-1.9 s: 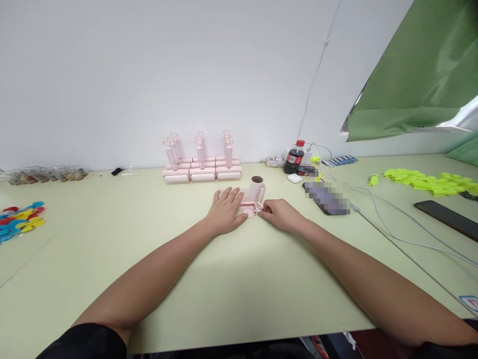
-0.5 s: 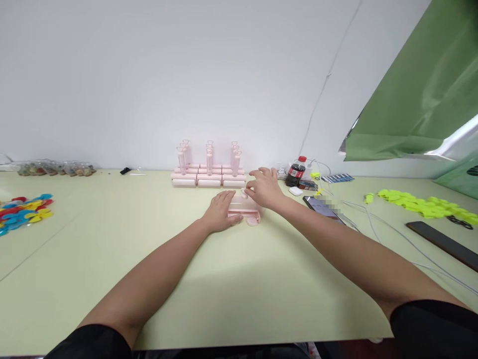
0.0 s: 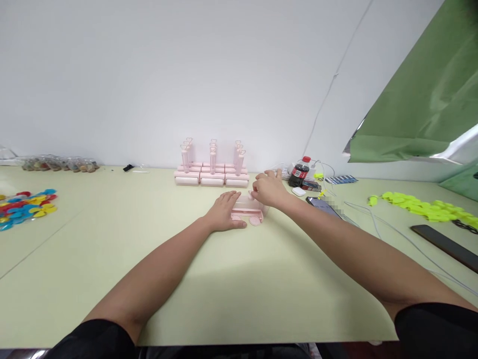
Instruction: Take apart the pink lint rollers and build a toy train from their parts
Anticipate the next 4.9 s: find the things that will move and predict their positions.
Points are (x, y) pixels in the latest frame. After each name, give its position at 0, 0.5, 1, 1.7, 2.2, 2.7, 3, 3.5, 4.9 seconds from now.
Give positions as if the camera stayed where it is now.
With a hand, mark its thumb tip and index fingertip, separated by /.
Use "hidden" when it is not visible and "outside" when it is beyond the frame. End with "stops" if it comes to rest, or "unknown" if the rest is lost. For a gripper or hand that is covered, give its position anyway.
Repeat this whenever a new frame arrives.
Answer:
pink lint roller frame: (237, 177) (237, 177) (237, 177) (237, 177) (237, 177) (250, 182) (242, 252) (250, 215) (238, 214)
translucent roller cover: (237, 183) (237, 183) (237, 183) (237, 183) (237, 183) (250, 191) (242, 261) (237, 217) (218, 200)
clear roller handle tube: (239, 164) (239, 164) (239, 164) (239, 164) (238, 165) (257, 164) (272, 226) (293, 218) (265, 230)
pink hanging loop cap: (242, 150) (242, 150) (242, 150) (242, 150) (241, 151) (270, 142) (304, 207) (324, 216) (292, 235)
left hand: (246, 226)/(242, 193) (247, 230)/(242, 194) (246, 226)/(241, 193) (247, 221)/(240, 192) (242, 156)/(239, 155) (266, 144)/(257, 151) (290, 207)/(279, 210) (259, 237)/(249, 208) (246, 231)/(236, 218)
right hand: (251, 192)/(255, 196) (278, 184)/(279, 188) (258, 223)/(267, 201) (254, 220)/(262, 206) (268, 220)/(271, 202) (292, 196)/(293, 182) (249, 243)/(250, 244) (269, 219)/(260, 218) (243, 262)/(239, 256)

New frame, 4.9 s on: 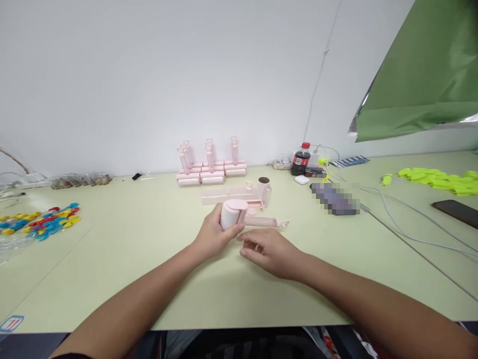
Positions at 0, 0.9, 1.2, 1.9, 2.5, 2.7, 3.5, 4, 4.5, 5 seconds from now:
pink lint roller frame: (238, 208) (250, 249) (251, 250) (256, 249) (256, 243) (255, 241) (265, 242) (261, 251) stops
white adhesive roll: (228, 217) hidden hidden hidden (229, 232) (227, 225) (223, 213) (232, 224) (232, 227) (233, 228)
pink round end cap: hidden hidden hidden (244, 246) (229, 226) (228, 219) hidden hidden hidden hidden
pink round end cap: hidden hidden hidden hidden hidden hidden (242, 217) (252, 231) stops
pink hanging loop cap: (282, 223) hidden hidden hidden hidden hidden hidden (309, 241) stops
left hand: (243, 224)/(235, 213) (258, 256)/(251, 244) (256, 255)/(254, 244) (253, 255)/(255, 243) (241, 236)/(241, 221) (239, 228)/(236, 215) (217, 206)/(209, 207) (227, 214)/(218, 217) (228, 216)/(216, 218) (228, 216)/(214, 218)
right hand: (242, 253)/(239, 248) (250, 255)/(249, 254) (249, 252)/(252, 253) (253, 251)/(255, 253) (254, 241)/(255, 238) (253, 233)/(250, 225) (254, 221)/(251, 211) (253, 234)/(239, 217) (252, 235)/(240, 222) (252, 238)/(242, 226)

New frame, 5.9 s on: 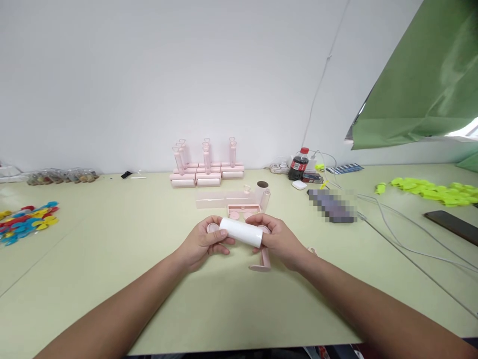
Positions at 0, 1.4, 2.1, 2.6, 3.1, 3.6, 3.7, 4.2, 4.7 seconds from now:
pink lint roller frame: (264, 258) (264, 258) (264, 258) (264, 258) (264, 258) (262, 246) (262, 246) (253, 250) (252, 249)
white adhesive roll: (241, 232) (262, 208) (249, 217) (241, 230) (177, 194) (189, 191) stops
pink round end cap: (213, 229) (219, 219) (205, 218) stops
pink round end cap: (264, 230) hidden (219, 217) stops
pink hanging loop cap: (311, 251) hidden hidden hidden hidden hidden hidden (310, 269) (309, 270)
left hand: (230, 230)/(224, 224) (219, 222)/(220, 220) (205, 209)/(205, 211) (232, 244)/(233, 213) (177, 183)/(173, 185) (194, 187)/(188, 186) (194, 188)/(189, 186) (193, 188)/(180, 183) (223, 229)/(222, 217)
right hand: (252, 237)/(247, 223) (263, 215)/(253, 214) (255, 225)/(247, 228) (252, 239)/(247, 252) (259, 224)/(253, 224) (277, 242)/(277, 235) (279, 247)/(280, 243) (275, 259)/(279, 255) (272, 258)/(278, 255)

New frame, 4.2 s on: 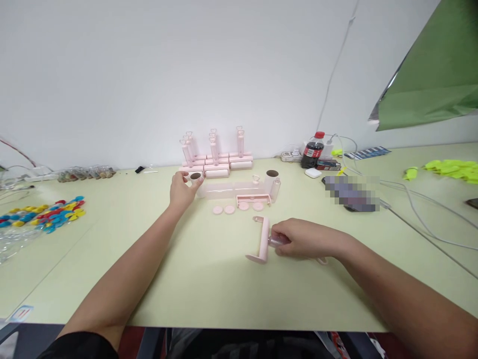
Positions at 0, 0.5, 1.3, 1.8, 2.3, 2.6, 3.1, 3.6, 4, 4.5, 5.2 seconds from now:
pink lint roller frame: (263, 239) (262, 239) (249, 242) (247, 242) (247, 241) (244, 240) (211, 189) (224, 196) (227, 202) (227, 202) (220, 201)
clear roller handle tube: (278, 240) (277, 240) (263, 236) (263, 237) (262, 237) (260, 235) (235, 249) (207, 229) (204, 240) (203, 231) (203, 227)
left hand: (202, 180)/(190, 175) (233, 220)/(232, 208) (256, 238)/(251, 234) (252, 243)/(249, 236) (252, 239)/(250, 235) (251, 239)/(247, 236) (207, 194)/(209, 197) (216, 202)/(215, 200) (213, 210)/(217, 208) (215, 204)/(216, 206) (201, 201)/(208, 197)
right hand: (286, 248)/(290, 245) (283, 247)/(289, 245) (260, 245)/(253, 236) (257, 246)/(251, 243) (257, 245)/(251, 242) (257, 243)/(256, 243) (236, 258)/(238, 250) (206, 234)/(212, 227) (204, 243)/(210, 239) (201, 234)/(207, 232) (199, 230)/(205, 220)

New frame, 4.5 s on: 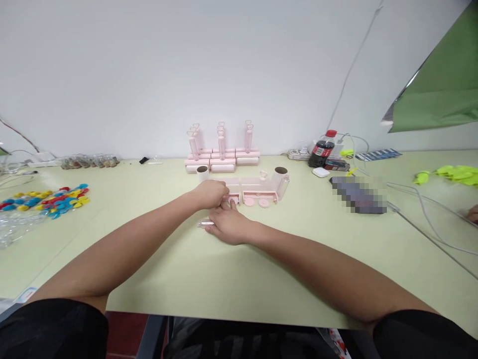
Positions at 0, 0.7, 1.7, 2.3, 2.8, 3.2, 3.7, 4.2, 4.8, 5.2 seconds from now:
clear roller handle tube: (208, 224) (207, 221) (213, 223) (214, 223) (211, 223) (237, 227) (238, 233) (218, 201) (196, 185) (200, 186)
pink hanging loop cap: hidden hidden hidden hidden hidden hidden (255, 235) (263, 220) (256, 218) (246, 219)
left hand: (219, 199)/(220, 200) (207, 194)/(213, 191) (213, 200)/(214, 202) (214, 200)/(214, 203) (211, 194)/(213, 196) (232, 207)/(220, 220) (238, 226)/(215, 231) (212, 190)/(203, 212) (201, 184)/(196, 184) (204, 187)/(198, 191)
right hand: (206, 227)/(211, 226) (203, 223)/(208, 214) (211, 228)/(217, 220) (213, 227)/(219, 221) (212, 227)/(218, 226) (237, 240)/(243, 234) (255, 240)/(259, 242) (253, 226)/(267, 226) (246, 222)/(252, 220) (245, 219)/(240, 214)

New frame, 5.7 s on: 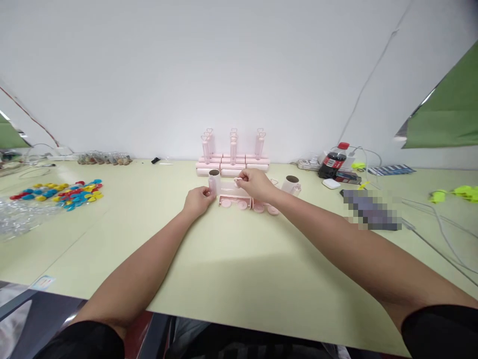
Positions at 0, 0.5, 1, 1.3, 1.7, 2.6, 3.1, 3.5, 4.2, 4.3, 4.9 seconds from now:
pink hanging loop cap: (238, 181) (226, 180) (228, 181) (228, 181) (228, 181) (228, 181) (228, 181) (228, 181) hidden hidden hidden
pink lint roller: (257, 166) (257, 166) (257, 166) (257, 166) (255, 165) (283, 204) (273, 210) (245, 200) (233, 188) stops
translucent roller cover: (257, 168) (257, 168) (257, 168) (257, 168) (254, 169) (293, 214) (280, 216) (281, 201) (267, 212) stops
left hand: (214, 196)/(212, 195) (215, 199)/(212, 195) (215, 175)/(213, 172) (254, 138)/(260, 133) (260, 137)/(260, 133) (243, 172)/(236, 185) (244, 211)/(246, 197) (239, 211)/(236, 209) (237, 198)/(233, 206) stops
right hand: (237, 181)/(240, 185) (229, 181)/(228, 180) (255, 233)/(255, 234) (261, 242)/(264, 247) (259, 247)/(262, 250) (282, 216)/(275, 208) (272, 225)/(273, 206) (281, 218)/(287, 198) (279, 223)/(272, 207) (280, 223)/(272, 206) (283, 214)/(290, 214)

